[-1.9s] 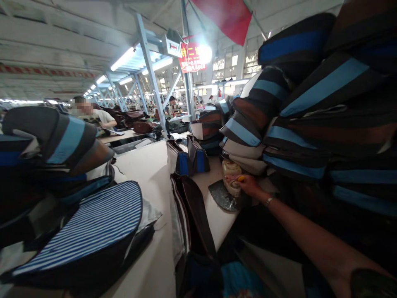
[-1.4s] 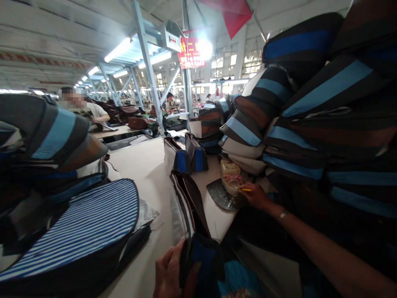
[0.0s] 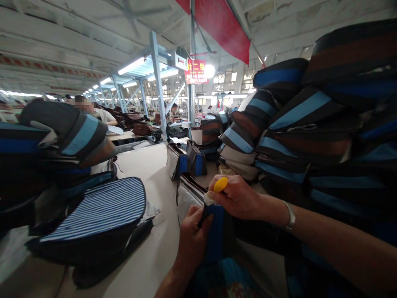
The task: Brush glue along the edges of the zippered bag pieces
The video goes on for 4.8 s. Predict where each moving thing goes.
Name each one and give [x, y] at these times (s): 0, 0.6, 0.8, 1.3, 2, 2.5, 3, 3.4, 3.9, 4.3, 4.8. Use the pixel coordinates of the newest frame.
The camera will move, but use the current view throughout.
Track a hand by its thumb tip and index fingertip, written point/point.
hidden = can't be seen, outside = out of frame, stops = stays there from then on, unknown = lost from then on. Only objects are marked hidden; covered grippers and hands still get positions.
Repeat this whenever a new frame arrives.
yellow-handled glue brush: [218, 188] [215, 187] [206, 193] [228, 168] [238, 185] [204, 192] [283, 154] [255, 191] [240, 199] [202, 216] [223, 210]
dark bag piece with blue band: [205, 215] [205, 215] [203, 218] [191, 218] [193, 230] [194, 252] [199, 235] [189, 226] [179, 235] [179, 230] [184, 231]
left hand: [212, 215]/[213, 222] [212, 228]/[217, 218] [216, 230]/[220, 225] [181, 227]/[180, 220] [182, 228]/[182, 217] [183, 231]/[182, 216] [170, 199]/[172, 192] [184, 181]/[183, 178] [185, 262]/[181, 247] [195, 245]/[194, 250] [196, 239]/[193, 250]
right hand: [215, 190]/[217, 194] [216, 195]/[221, 198] [211, 197]/[216, 200] [218, 173]/[220, 179] [227, 187]/[227, 191] [192, 191]/[192, 198] [276, 150]/[275, 156] [257, 184]/[260, 192] [238, 192]/[239, 195] [198, 217]/[199, 222] [213, 215]/[213, 220]

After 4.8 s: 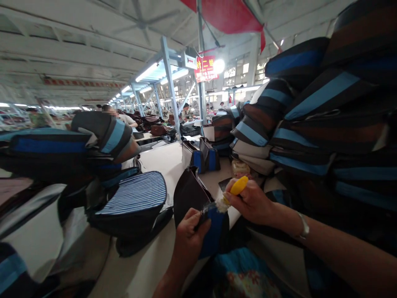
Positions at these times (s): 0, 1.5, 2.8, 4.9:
yellow-handled glue brush: [233, 192] [239, 212] [200, 194] hidden
dark bag piece with blue band: [200, 211] [204, 224] [198, 246] hidden
left hand: [210, 218]/[208, 227] [188, 221]/[190, 214] [196, 232]/[197, 218] unknown
right hand: [223, 196]/[224, 200] [240, 196]/[241, 203] [198, 190]/[200, 196] unknown

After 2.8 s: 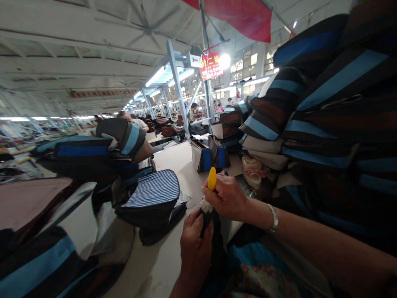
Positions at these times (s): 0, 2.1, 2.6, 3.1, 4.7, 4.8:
yellow-handled glue brush: [210, 187] hidden hidden [290, 206] [272, 170] [272, 166]
dark bag piece with blue band: [211, 232] hidden [185, 158] stops
bag piece with blue-white striped lining: [152, 196] [152, 196] [152, 196] [157, 190] [215, 194] [216, 195]

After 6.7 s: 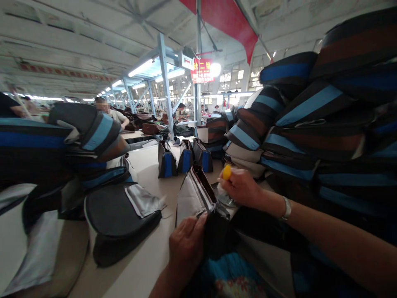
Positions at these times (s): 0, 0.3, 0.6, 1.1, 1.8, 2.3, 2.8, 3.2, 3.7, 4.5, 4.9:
yellow-handled glue brush: [226, 178] [218, 223] [198, 234] [220, 191] [187, 208] [292, 162] [269, 194] [266, 195] [234, 199] [237, 225] [248, 233]
bag piece with blue-white striped lining: [202, 207] [189, 216] [185, 216] [188, 250] [185, 253] [189, 209] [193, 214] [188, 215] [192, 224] [195, 229] [192, 227]
left hand: [201, 226]/[206, 215] [174, 240]/[175, 236] [180, 263]/[172, 240] [175, 232]/[173, 215] [165, 231]/[165, 215] [153, 183]/[155, 176] unknown
right hand: [222, 180]/[225, 183] [219, 208]/[219, 217] [202, 218]/[202, 226] [205, 194]/[206, 204] [184, 202]/[183, 205] [289, 158]/[289, 160] [265, 188]/[266, 189] [264, 188]/[264, 190] [228, 199]/[227, 202] [231, 230]/[231, 235] [241, 237]/[240, 243]

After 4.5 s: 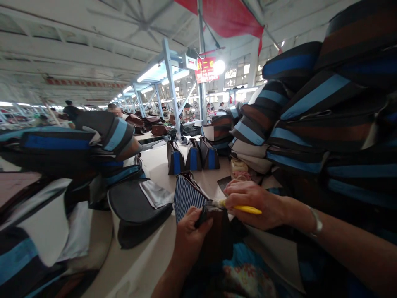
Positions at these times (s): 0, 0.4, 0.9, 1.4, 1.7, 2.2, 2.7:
yellow-handled glue brush: [236, 207] [245, 213] [226, 195] [217, 200] [229, 209] [189, 235] [177, 197]
bag piece with blue-white striped lining: [200, 211] [197, 209] [198, 212] [195, 212] [190, 220] [173, 226] [171, 242]
left hand: [211, 218]/[211, 221] [210, 218]/[210, 213] [217, 227]/[220, 223] [212, 227]/[216, 223] [187, 226]/[181, 220] [173, 251]/[167, 233] [172, 234]/[176, 227]
right hand: [230, 211]/[231, 215] [238, 216]/[237, 221] [221, 199]/[228, 205] [218, 197]/[224, 203] [228, 189]/[232, 193] [193, 215]/[193, 223] [173, 201]/[174, 206]

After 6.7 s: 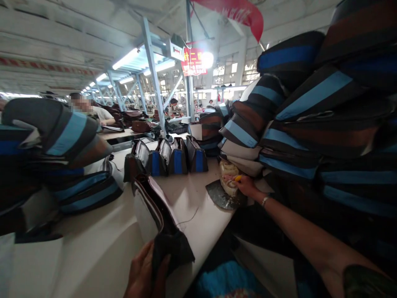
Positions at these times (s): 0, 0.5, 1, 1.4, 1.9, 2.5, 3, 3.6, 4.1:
yellow-handled glue brush: [238, 178] [241, 189] [232, 192] [214, 199] [211, 210] [221, 194] [211, 217] [208, 216] [211, 266]
black bag piece with white lining: [158, 223] [170, 215] [162, 225] [162, 234] [162, 242] [165, 244] [163, 245] [169, 247] [145, 293]
left hand: [163, 260]/[160, 246] [177, 237]/[178, 222] [186, 229]/[185, 214] [192, 229]/[192, 212] [192, 235]/[193, 219] [193, 239]/[197, 224] [192, 247]/[197, 229] [199, 255]/[205, 239] [140, 273]/[141, 256]

